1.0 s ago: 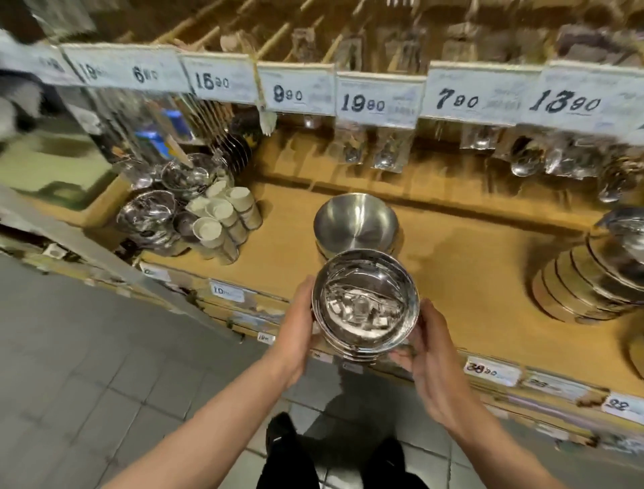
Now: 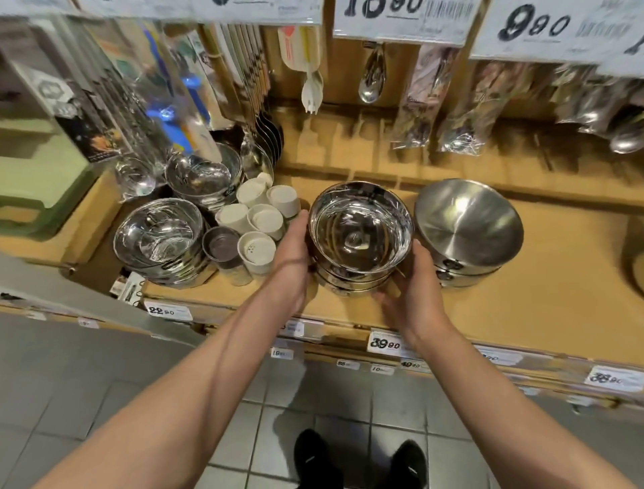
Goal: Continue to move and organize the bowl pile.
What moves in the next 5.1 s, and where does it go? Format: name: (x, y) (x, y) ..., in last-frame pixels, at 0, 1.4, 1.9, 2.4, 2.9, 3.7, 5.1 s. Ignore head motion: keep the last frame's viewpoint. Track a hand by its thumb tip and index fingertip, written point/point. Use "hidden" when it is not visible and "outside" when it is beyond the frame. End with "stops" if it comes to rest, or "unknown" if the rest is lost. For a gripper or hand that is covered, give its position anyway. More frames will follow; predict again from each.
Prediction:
short stack of wide polished steel bowls: (359, 238) (347, 217) stops
short stack of wide brushed steel bowls: (467, 232) (473, 224) (500, 227) (487, 217) (479, 220) (462, 226) (462, 226)
left hand: (307, 213)/(335, 225) (424, 244)/(421, 225) (447, 224)/(460, 224) (446, 201)/(480, 201) (442, 211)/(454, 211) (453, 241)/(462, 237) outside
right hand: (403, 238)/(383, 231) (526, 238)/(483, 247) (557, 219)/(537, 219) (539, 210)/(520, 209) (538, 213)/(522, 211) (637, 253)/(619, 251) outside

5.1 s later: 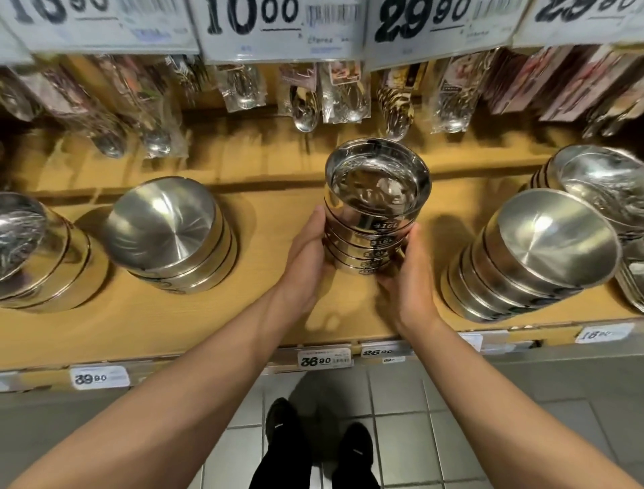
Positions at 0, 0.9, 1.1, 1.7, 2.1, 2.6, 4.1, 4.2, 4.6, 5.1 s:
tall stack of polished steel bowls with blue labels: (372, 207) (316, 208) (311, 211) stops
tall stack of small brushed steel bowls: (528, 256) (528, 256) (528, 256) (528, 256) (528, 256) (485, 254) (447, 191) (449, 193) (452, 198) (452, 198)
left hand: (320, 212)/(353, 221) (269, 212)/(301, 217) (257, 234)/(280, 239) (409, 293)/(413, 287) (432, 272)/(443, 275) (480, 238)/(489, 246) (407, 172)/(418, 181) (409, 174)/(420, 185) (394, 216)/(383, 223) (554, 221)/(557, 229)
right hand: (410, 220)/(383, 214) (353, 224)/(341, 213) (371, 243)/(373, 229) (618, 357)/(579, 336) (613, 321)/(585, 313) (581, 257)/(538, 256) (487, 181)/(475, 181) (487, 185)/(476, 184) (506, 223)/(474, 222) (641, 237)/(600, 232)

